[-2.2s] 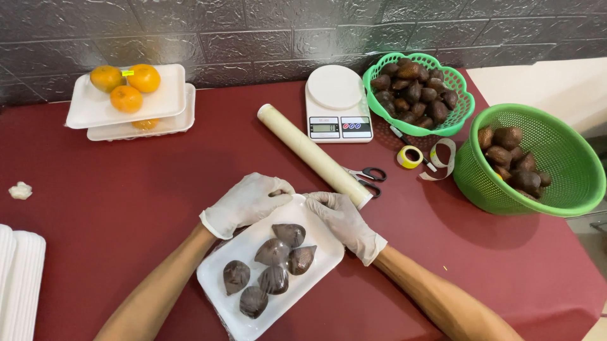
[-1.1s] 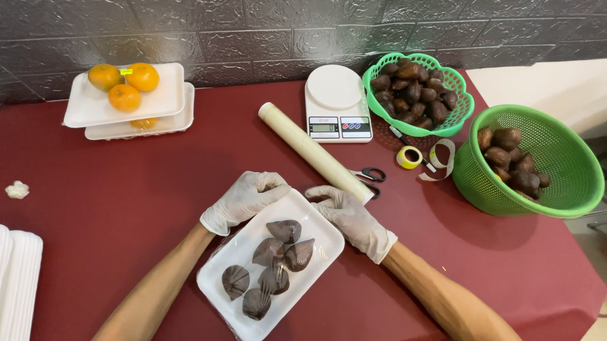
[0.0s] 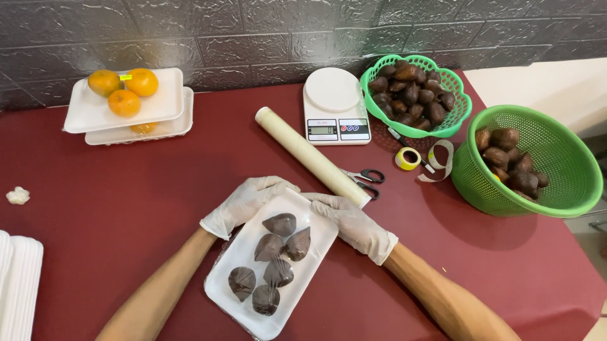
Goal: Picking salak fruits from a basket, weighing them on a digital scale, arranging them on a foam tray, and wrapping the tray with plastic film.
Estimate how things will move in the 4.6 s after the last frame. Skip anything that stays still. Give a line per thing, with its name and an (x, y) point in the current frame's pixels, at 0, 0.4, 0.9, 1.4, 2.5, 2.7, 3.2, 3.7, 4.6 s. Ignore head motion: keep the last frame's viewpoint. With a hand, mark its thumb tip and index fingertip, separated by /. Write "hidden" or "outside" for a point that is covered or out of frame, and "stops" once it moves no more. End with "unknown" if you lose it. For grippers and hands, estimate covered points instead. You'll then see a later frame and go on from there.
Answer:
white foam tray of salak fruits in plastic film: (272, 262) (271, 257) (270, 259) (274, 249) (287, 239) (284, 242) (293, 244) (294, 243) (280, 208)
left hand: (292, 185)/(300, 189) (283, 178)/(287, 185) (284, 178)/(286, 189) (280, 172)/(285, 179) (270, 160)/(282, 177) (269, 160)/(279, 180) (274, 159)/(282, 190) (280, 153)/(293, 186) (240, 153)/(249, 166)
right hand: (305, 200)/(293, 197) (318, 199)/(316, 205) (317, 205)/(312, 209) (328, 190)/(312, 191) (330, 178)/(329, 195) (332, 194)/(323, 203) (341, 199)/(337, 212) (340, 204)/(351, 223) (325, 179)/(306, 184)

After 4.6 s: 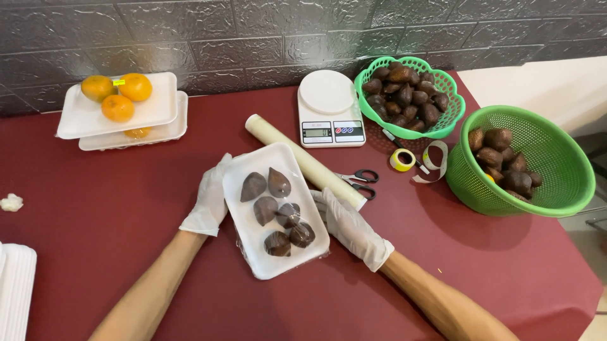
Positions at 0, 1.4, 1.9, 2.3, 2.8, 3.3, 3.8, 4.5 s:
white foam tray of salak fruits in plastic film: (276, 210) (270, 222) (270, 226) (272, 223) (260, 210) stops
left hand: (235, 156)/(244, 169) (201, 210)/(222, 208) (206, 212)/(213, 211) (206, 214)/(213, 215) (194, 213)/(218, 218) (195, 214)/(218, 215) (194, 216)/(217, 215) (201, 218)/(226, 212)
right hand: (320, 181)/(302, 186) (338, 184)/(331, 194) (318, 199)/(318, 192) (336, 198)/(337, 203) (341, 184)/(320, 190) (322, 195)/(327, 216) (316, 193)/(306, 185) (324, 191)/(314, 196)

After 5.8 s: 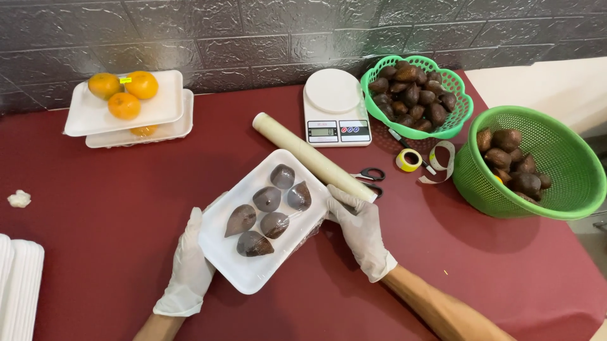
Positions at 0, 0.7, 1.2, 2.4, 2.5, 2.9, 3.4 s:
left hand: (196, 209)/(232, 195) (193, 210)/(226, 194) (190, 210)/(221, 195) (200, 213)/(232, 198) (201, 214)/(233, 197) (206, 216)/(238, 198) (211, 218)/(242, 199)
right hand: (325, 199)/(328, 186) (332, 193)/(321, 184) (329, 194)/(320, 188) (332, 193)/(321, 199) (333, 191)/(323, 186) (340, 188)/(348, 208) (341, 186)/(318, 181)

